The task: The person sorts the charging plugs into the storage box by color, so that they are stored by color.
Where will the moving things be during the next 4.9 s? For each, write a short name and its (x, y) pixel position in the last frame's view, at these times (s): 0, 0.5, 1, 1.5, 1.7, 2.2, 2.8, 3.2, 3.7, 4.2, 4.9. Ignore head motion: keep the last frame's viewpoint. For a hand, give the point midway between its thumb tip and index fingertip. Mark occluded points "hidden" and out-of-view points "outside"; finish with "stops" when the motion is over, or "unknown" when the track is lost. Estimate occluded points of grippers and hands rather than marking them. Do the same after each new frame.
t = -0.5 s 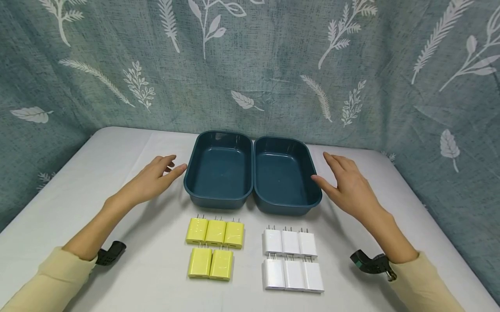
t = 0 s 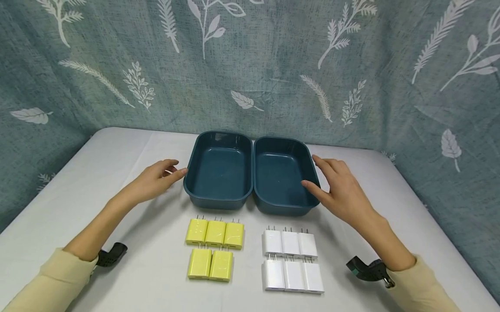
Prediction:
left hand: (191, 166) (195, 169) (196, 171) (196, 172) (197, 173) stops
right hand: (313, 171) (300, 179) (284, 191) (265, 206) (261, 209) (251, 220) (246, 229) (242, 231) stops

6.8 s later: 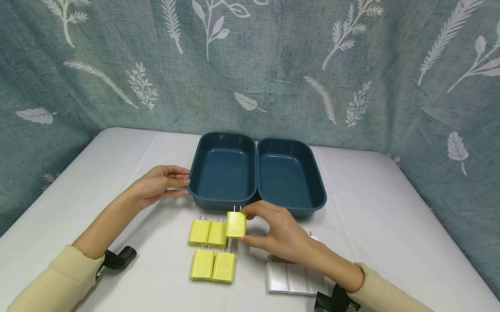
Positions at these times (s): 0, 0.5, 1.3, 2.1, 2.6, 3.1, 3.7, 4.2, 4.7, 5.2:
yellow charging plug: (236, 224) (237, 207) (229, 187) (214, 180) (208, 183) (205, 186) stops
right hand: (247, 224) (248, 210) (241, 187) (226, 181) (220, 183) (216, 186) (217, 180) (221, 182) (225, 199) (229, 221)

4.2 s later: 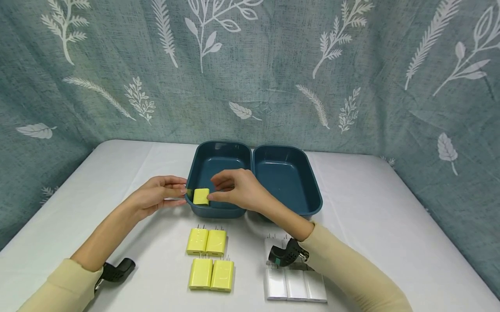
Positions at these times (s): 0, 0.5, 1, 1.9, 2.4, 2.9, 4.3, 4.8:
right hand: (217, 189) (221, 205) (226, 227) (229, 239) (228, 241) (228, 241) (232, 236) (233, 236)

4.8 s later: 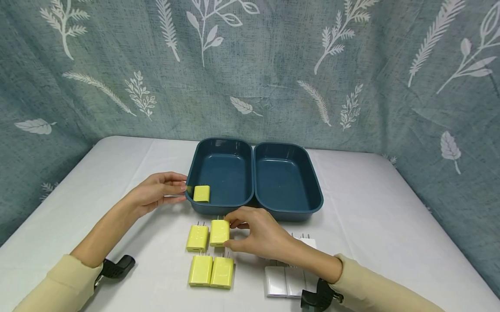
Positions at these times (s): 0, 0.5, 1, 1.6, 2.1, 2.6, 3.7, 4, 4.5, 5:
yellow charging plug: (220, 232) (221, 222) (223, 203) (222, 190) (219, 187) (217, 191) (218, 195) stops
right hand: (231, 230) (234, 222) (237, 203) (235, 190) (231, 187) (229, 190) (225, 189) (226, 191) (226, 196) (227, 206)

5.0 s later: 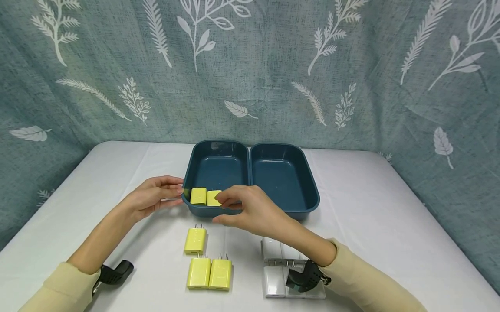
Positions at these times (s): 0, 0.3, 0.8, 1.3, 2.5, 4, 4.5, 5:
yellow charging plug: (220, 275) (220, 275) (220, 275) (220, 275) (224, 277) (223, 261) (228, 243) (228, 219)
right hand: (223, 209) (226, 214) (229, 232) (234, 263) (234, 274) (234, 258) (239, 241) (239, 218)

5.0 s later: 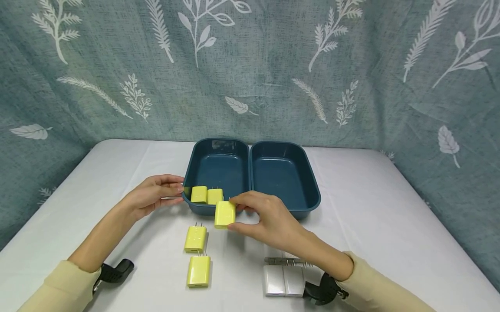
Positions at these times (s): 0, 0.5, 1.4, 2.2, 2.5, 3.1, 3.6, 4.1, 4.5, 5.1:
yellow charging plug: (225, 214) (226, 198) (232, 187) (236, 187) (232, 184) (228, 185) (227, 187) (231, 194) stops
right hand: (236, 214) (237, 198) (242, 187) (245, 185) (242, 184) (238, 184) (235, 187) (235, 189) (233, 189) (226, 193)

